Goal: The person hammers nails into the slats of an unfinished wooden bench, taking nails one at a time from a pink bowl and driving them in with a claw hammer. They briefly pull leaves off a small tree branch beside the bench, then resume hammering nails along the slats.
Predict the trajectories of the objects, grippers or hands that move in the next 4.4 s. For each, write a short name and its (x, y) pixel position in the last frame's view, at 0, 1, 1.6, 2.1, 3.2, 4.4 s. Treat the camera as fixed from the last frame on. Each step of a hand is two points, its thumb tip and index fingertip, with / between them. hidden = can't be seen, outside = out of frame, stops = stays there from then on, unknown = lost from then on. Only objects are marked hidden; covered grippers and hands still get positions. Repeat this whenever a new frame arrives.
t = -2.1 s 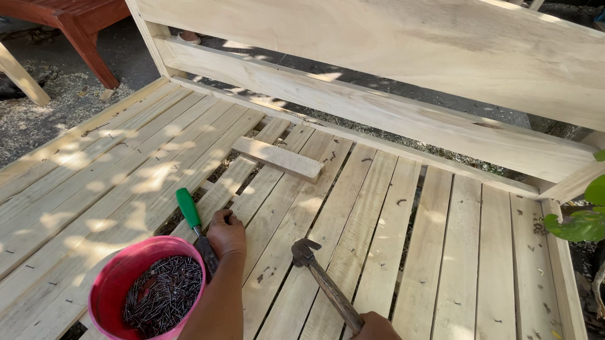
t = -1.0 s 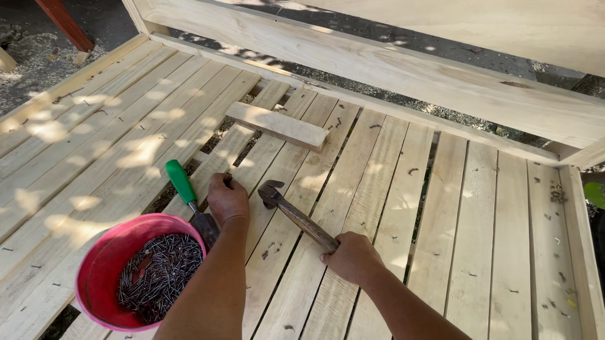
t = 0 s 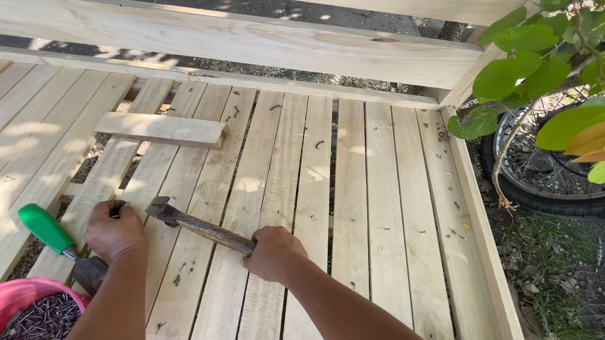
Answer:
claw hammer with wooden handle: (203, 229) (215, 221) (209, 188) (205, 190) (178, 186) (182, 190)
small steel nail: hidden (141, 198) (148, 195) (154, 194) (155, 197) (146, 198)
left hand: (126, 207)/(122, 206) (148, 194)/(146, 192) (153, 191)/(152, 189) (158, 192)/(157, 191) (160, 194)/(159, 193) (152, 205)/(148, 201)
right hand: (246, 261)/(257, 257) (242, 253)/(257, 248) (225, 217)/(244, 222) (223, 219)/(241, 223) (197, 219)/(220, 220) (201, 221)/(224, 221)

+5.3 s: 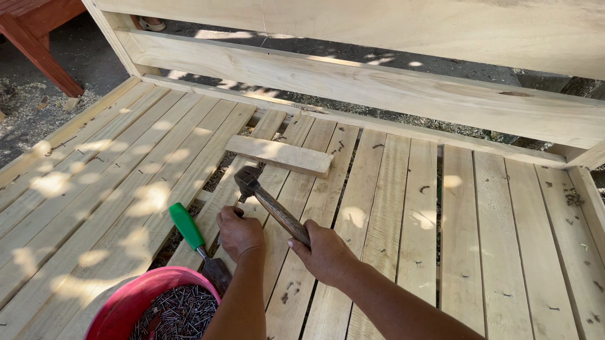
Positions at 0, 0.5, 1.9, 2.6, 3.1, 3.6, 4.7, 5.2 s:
claw hammer with wooden handle: (274, 208) (273, 208) (403, 213) (458, 212) (502, 220) (506, 219) (458, 216) (429, 211)
pink bowl of nails: (154, 312) (154, 312) (153, 294) (342, 193) (387, 195) (389, 195) (375, 185) (386, 186)
left hand: (243, 221)/(239, 216) (241, 220)/(239, 217) (224, 250)/(181, 233) (340, 209)/(342, 204) (374, 223)/(378, 212) (381, 229)/(373, 205) (354, 210)/(356, 197) (353, 222)/(351, 206)
right hand: (288, 241)/(304, 244) (287, 240)/(303, 243) (409, 242)/(430, 262) (462, 246)/(478, 269) (499, 249)/(512, 274) (506, 254)/(520, 277) (470, 251)/(486, 260) (443, 245)/(459, 250)

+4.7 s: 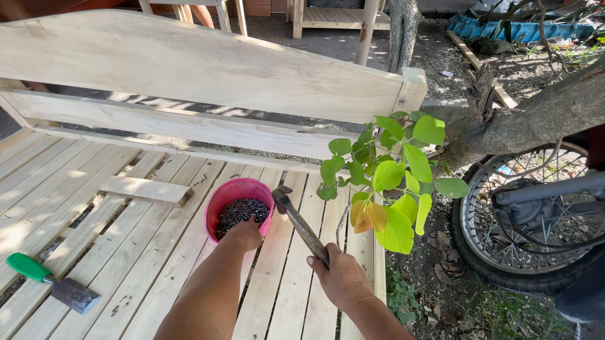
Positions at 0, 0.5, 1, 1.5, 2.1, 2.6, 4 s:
claw hammer with wooden handle: (303, 229) (286, 228) (264, 208) (266, 223) (311, 214) (330, 232) (304, 241)
left hand: (255, 235)/(260, 223) (250, 245)/(252, 231) (244, 254)/(254, 237) (239, 265)/(251, 248) (237, 268)/(240, 261) (261, 260)/(261, 241) (250, 227)/(254, 223)
right hand: (309, 257)/(328, 264) (295, 255)/(312, 258) (265, 232)/(281, 241) (269, 244)/(277, 260) (309, 233)/(311, 243) (329, 260)/(333, 262) (304, 266)/(315, 275)

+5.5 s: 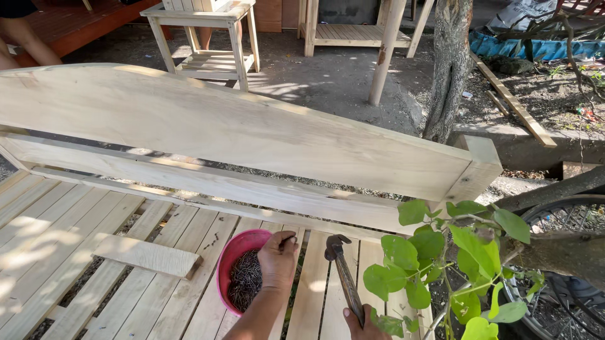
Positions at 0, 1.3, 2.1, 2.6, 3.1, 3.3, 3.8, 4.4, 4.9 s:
claw hammer with wooden handle: (346, 280) (352, 285) (344, 272) (349, 269) (343, 270) (349, 267) (346, 273) (344, 273) (356, 263)
small steel nail: (287, 238) (321, 244) hidden hidden hidden hidden hidden hidden hidden
left hand: (293, 239)/(294, 234) (320, 246)/(322, 241) (322, 249)/(323, 248) (319, 253)/(318, 245) (319, 274)/(323, 265) (318, 273)/(323, 267) (320, 273)/(323, 263) (321, 269)/(323, 260) (302, 238)/(308, 231)
right hand: (347, 306)/(360, 315) (349, 318)/(364, 327) (342, 302)/(358, 312) (346, 298)/(360, 310) (342, 297)/(357, 302) (346, 298)/(358, 305) (346, 298)/(361, 306) (344, 301)/(361, 311) (352, 292)/(369, 307)

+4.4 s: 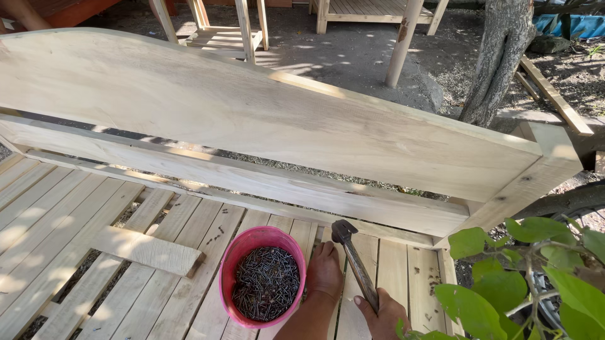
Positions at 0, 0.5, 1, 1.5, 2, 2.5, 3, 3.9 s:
claw hammer with wooden handle: (356, 266) (372, 259) (364, 258) (373, 268) (342, 260) (329, 270) (330, 272) (335, 275)
pink bowl of nails: (262, 276) (262, 276) (265, 263) (226, 254) stops
left hand: (332, 261)/(335, 253) (313, 229)/(319, 222) (271, 259)/(276, 251) (230, 233)/(230, 230) (252, 245)/(253, 237) (250, 231)/(253, 227) (252, 237)/(253, 231) (255, 250)/(253, 237)
right hand: (357, 297)/(375, 306) (367, 289)/(385, 305) (359, 291)/(377, 307) (369, 300)/(386, 319) (340, 292)/(356, 306) (333, 300)/(352, 313) (334, 303)/(353, 315) (338, 309)/(356, 318)

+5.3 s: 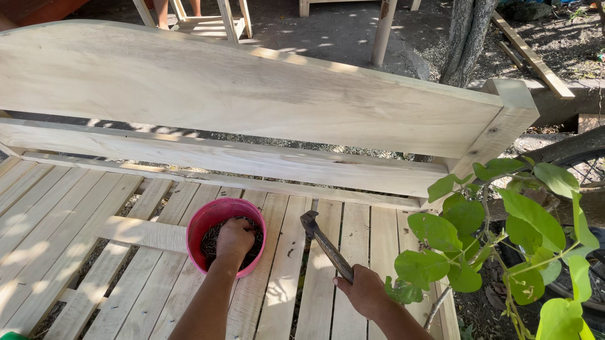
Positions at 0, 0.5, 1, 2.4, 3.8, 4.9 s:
claw hammer with wooden handle: (330, 249) (331, 249) (332, 250) (338, 245) (340, 246) (330, 230)
small steel nail: hidden hidden (243, 219) (291, 206) (302, 210) hidden
left hand: (254, 228)/(252, 224) (256, 236)/(254, 223) (247, 218)/(249, 215) (295, 206)/(294, 203) (303, 208)/(303, 206) (306, 229)/(309, 225)
right hand: (335, 279)/(352, 287) (337, 279)/(353, 286) (336, 279)/(353, 288) (338, 273)/(354, 288) (341, 272)/(357, 288) (332, 252)/(348, 263)

